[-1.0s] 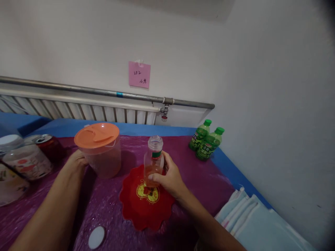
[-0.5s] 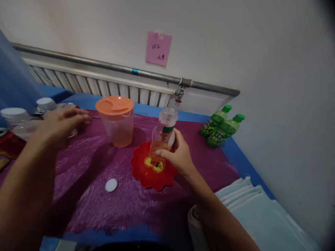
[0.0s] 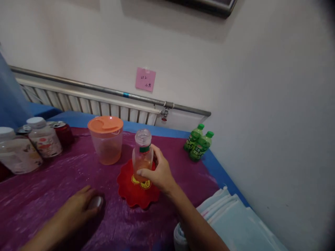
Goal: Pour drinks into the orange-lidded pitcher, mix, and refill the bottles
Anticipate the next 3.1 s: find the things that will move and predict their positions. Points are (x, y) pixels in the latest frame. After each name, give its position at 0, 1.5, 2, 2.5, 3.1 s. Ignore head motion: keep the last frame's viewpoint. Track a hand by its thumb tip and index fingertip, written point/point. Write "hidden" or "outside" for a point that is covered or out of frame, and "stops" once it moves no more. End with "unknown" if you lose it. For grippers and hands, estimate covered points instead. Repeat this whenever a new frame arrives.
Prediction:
clear bottle with green neck label: (142, 158) (188, 176) (221, 161) (197, 158) (197, 158)
small white bottle cap: (97, 203) (183, 146) (222, 145) (227, 146) hidden
bottle with white and yellow label: (19, 153) (19, 153) (19, 153) (19, 153) (9, 152)
wide white bottle cap: (4, 132) (4, 132) (4, 132) (4, 132) outside
right hand: (138, 170)/(145, 144) (171, 179)/(179, 159) (205, 159)/(218, 155) (213, 160)/(217, 158) (136, 166)/(136, 157)

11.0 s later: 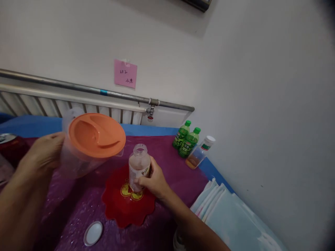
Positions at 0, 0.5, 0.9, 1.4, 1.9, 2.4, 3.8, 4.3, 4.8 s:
bottle with white and yellow label: (139, 169) (138, 167) (138, 170) (146, 184) (141, 205) (143, 208) (220, 174) (213, 174) (213, 174)
wide white bottle cap: (93, 234) (93, 234) (93, 234) (93, 236) (93, 191) (125, 189) (227, 156) (224, 158) (224, 158)
right hand: (134, 180)/(139, 154) (135, 178)/(139, 154) (133, 180)/(138, 153) (137, 196)/(143, 156) (135, 225)/(133, 181) (133, 237)/(133, 194) (208, 170)/(216, 163) unknown

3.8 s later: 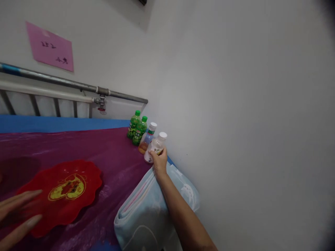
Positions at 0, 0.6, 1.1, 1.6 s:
bottle with white and yellow label: (155, 149) (146, 149) stops

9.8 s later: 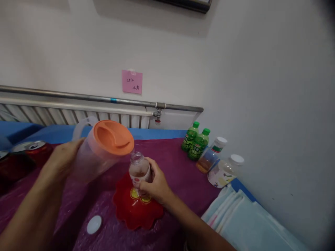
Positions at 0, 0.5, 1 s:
orange-lidded pitcher: (102, 150) (93, 158) (88, 161)
left hand: (91, 141)/(89, 143) (86, 148)/(93, 152) (81, 183)/(79, 185)
right hand: (135, 185)/(141, 159) (142, 179)/(147, 153) (141, 180)/(146, 154)

